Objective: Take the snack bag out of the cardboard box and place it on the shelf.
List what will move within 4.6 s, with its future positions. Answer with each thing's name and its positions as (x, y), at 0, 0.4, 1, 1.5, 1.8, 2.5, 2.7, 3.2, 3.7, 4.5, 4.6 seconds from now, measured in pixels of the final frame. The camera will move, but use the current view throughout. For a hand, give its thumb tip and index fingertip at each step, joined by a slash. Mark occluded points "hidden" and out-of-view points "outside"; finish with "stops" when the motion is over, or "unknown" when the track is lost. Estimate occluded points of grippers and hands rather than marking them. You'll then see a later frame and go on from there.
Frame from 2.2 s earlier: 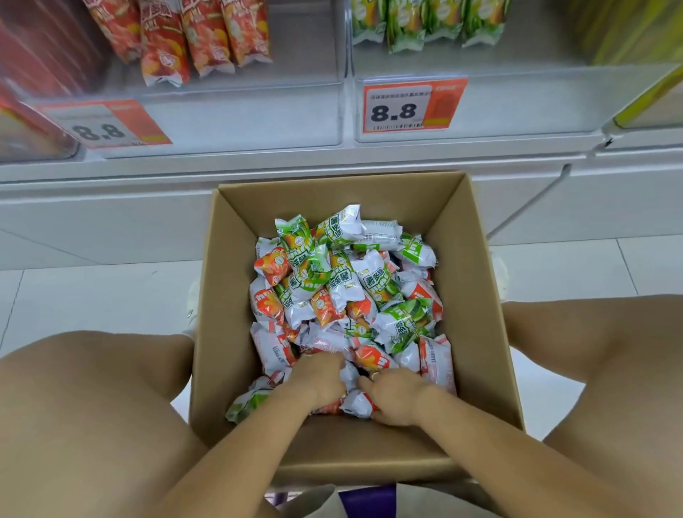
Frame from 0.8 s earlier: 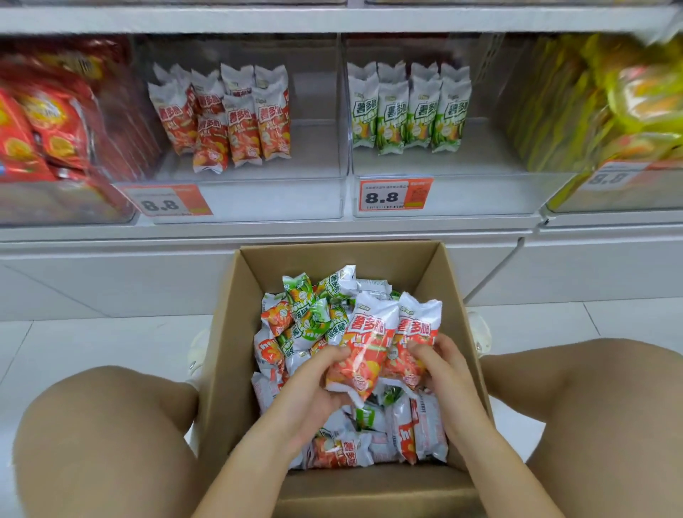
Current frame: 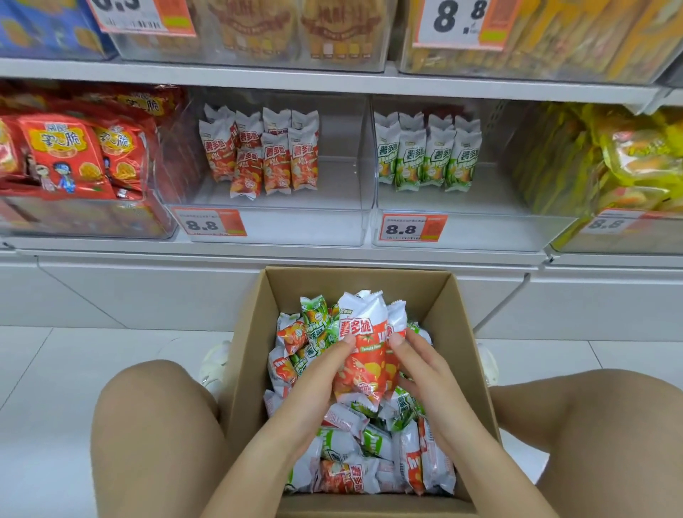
red and white snack bag: (394, 344) (355, 315) (335, 198) (325, 141) (321, 116) (306, 120) stops
red and white snack bag: (362, 348) (328, 311) (306, 147) (307, 138) (307, 135) (318, 145) (325, 148) (320, 146) (286, 143) stops
red and white snack bag: (276, 163) (276, 163) (276, 163) (276, 163) (276, 163) (276, 163) (276, 163) (276, 163) (276, 163) (267, 149) (265, 148)
red and white snack bag: (304, 159) (304, 159) (304, 159) (304, 159) (304, 159) (304, 159) (304, 159) (304, 159) (300, 165) (297, 148) (294, 147)
left hand: (357, 336)/(379, 339) (335, 308)/(343, 288) (309, 155)/(303, 155) (284, 202)/(275, 192) (285, 221)/(276, 223) (290, 231)/(275, 226) (288, 225)/(276, 226) (289, 225)/(278, 221) (291, 214)/(282, 195) (283, 209)/(281, 194) (286, 207)/(280, 193)
right hand: (383, 338)/(385, 321) (341, 315)/(350, 269) (311, 165)/(317, 153) (301, 138)/(343, 137) (304, 138)/(344, 129) (317, 154)/(329, 137) (324, 155)/(343, 145) (328, 147)/(343, 145) (284, 204)/(278, 199) (284, 193)/(284, 199) (278, 192)/(275, 198)

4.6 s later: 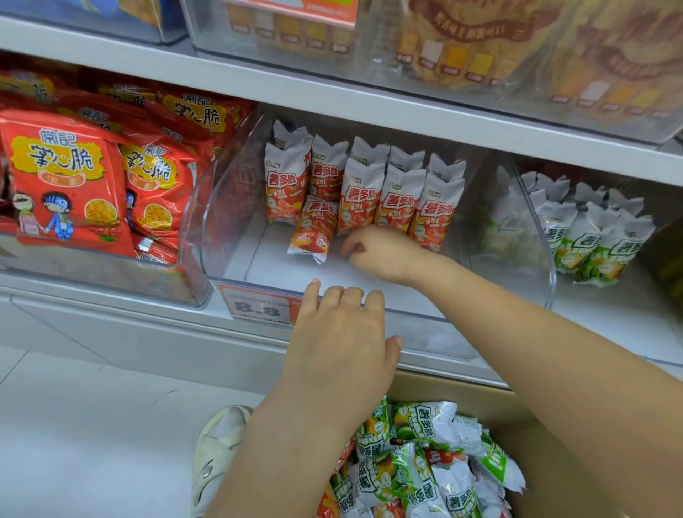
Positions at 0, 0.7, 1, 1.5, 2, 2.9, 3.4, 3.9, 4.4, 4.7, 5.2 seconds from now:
red and white snack bag: (435, 213) (435, 213) (435, 213) (435, 213) (435, 213) (435, 213) (435, 237) (434, 211) (435, 218) stops
red and white snack bag: (314, 228) (305, 227) (322, 204) (324, 193) stops
red and white snack bag: (360, 198) (359, 212) stops
red and white snack bag: (398, 201) (393, 207) (393, 207) (393, 207) (398, 208) (396, 215) (393, 222) stops
left hand: (408, 319)/(383, 278) (402, 321)/(382, 282) (403, 320)/(384, 280) (401, 320)/(383, 273) (403, 322)/(384, 275) (406, 325)/(387, 275) (405, 323)/(387, 271) (405, 323)/(388, 270) (413, 320)/(406, 280) (445, 498)/(424, 477) outside
right hand: (357, 254)/(348, 257) (295, 244)/(282, 232) (315, 234)/(299, 226) (351, 251)/(333, 222) (366, 259)/(376, 265) (385, 264)/(380, 261) (410, 221)/(432, 227) (411, 224)/(450, 212) (453, 240)/(459, 230) (499, 512)/(496, 511) outside

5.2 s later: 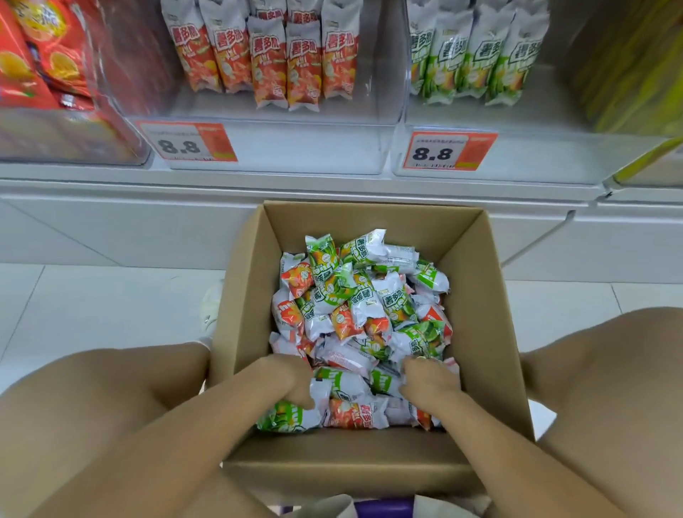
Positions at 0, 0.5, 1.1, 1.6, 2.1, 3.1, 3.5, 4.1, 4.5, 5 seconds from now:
red and white snack bag: (287, 313) (282, 311) (285, 318) (316, 310) (359, 320) (361, 354) (374, 308) (317, 38) (371, 59) (364, 75)
red and white snack bag: (344, 321) (343, 322) (351, 333) (391, 326) (422, 336) (410, 336) (402, 280) (325, 22) (385, 22) (374, 30)
left hand: (313, 397)/(296, 383) (302, 322)/(295, 298) (287, 332)/(301, 309) (301, 299)/(301, 293) (354, 365)/(362, 321) (356, 309)/(382, 295) (387, 288)/(382, 228) (340, 18)/(330, 25) (393, 71)/(393, 69) (386, 92)/(375, 55)
right hand: (405, 381)/(405, 365) (341, 319)/(340, 328) (340, 346)/(343, 348) (383, 358)/(395, 348) (387, 383)/(402, 327) (393, 347)/(389, 320) (371, 342)/(379, 239) (390, 57)/(415, 22) (367, 113)/(397, 59) (373, 105)/(400, 70)

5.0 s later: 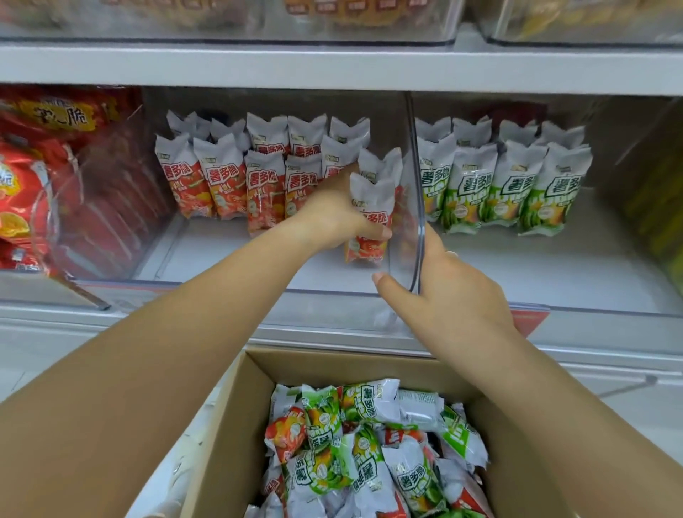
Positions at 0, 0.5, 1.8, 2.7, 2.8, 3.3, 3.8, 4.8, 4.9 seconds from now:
red and white snack bag: (369, 218) (377, 202) (380, 182) stops
red and white snack bag: (382, 168) (381, 145) (380, 128) stops
red and white snack bag: (223, 177) (223, 177) (223, 177) (223, 177) (223, 177) (223, 177) (223, 177) (205, 159) (206, 159)
left hand: (396, 234)/(383, 190) (360, 217)/(374, 152) (375, 190)/(382, 106) (306, 233)/(297, 236) (309, 233)/(291, 241) (300, 222)/(301, 146) (293, 199)/(292, 133) (263, 214)/(267, 142) (260, 211)/(267, 145)

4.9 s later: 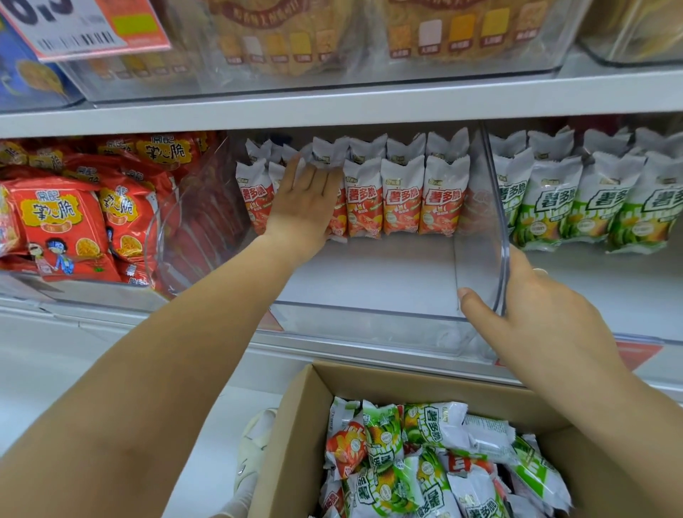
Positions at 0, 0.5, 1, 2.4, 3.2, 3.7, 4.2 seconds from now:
red and white snack bag: (346, 442) (346, 442) hidden (348, 453) (350, 448) outside outside
red and white snack bag: (279, 182) (286, 190) (293, 198) stops
left hand: (325, 228)/(334, 166) (339, 229)/(310, 147) outside (339, 472)/(327, 440) (366, 468)/(331, 437) outside outside
right hand: (462, 286)/(494, 240) (457, 291)/(491, 231) (508, 511)/(492, 465) outside outside outside (431, 491)/(394, 510)

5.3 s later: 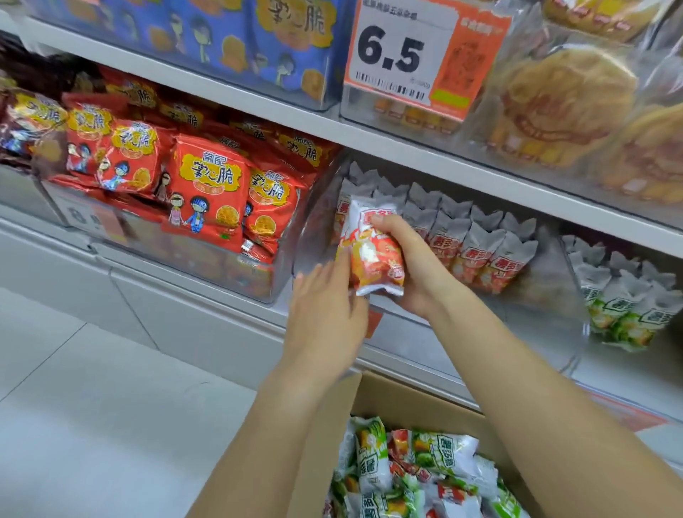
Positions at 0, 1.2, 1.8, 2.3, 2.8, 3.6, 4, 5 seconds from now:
red and white snack bag: (375, 246) (340, 251) stops
red and white snack bag: (388, 219) (350, 214) (359, 214) (348, 218) stops
left hand: (357, 289)/(353, 250) (355, 301)/(339, 257) (356, 305)/(343, 267) (356, 305)/(342, 266) (382, 311)/(380, 288) outside outside outside
right hand: (365, 223)/(351, 239) (331, 258)/(335, 243) (321, 261)/(347, 243) (322, 257)/(355, 228) (464, 340)/(456, 338) outside outside outside

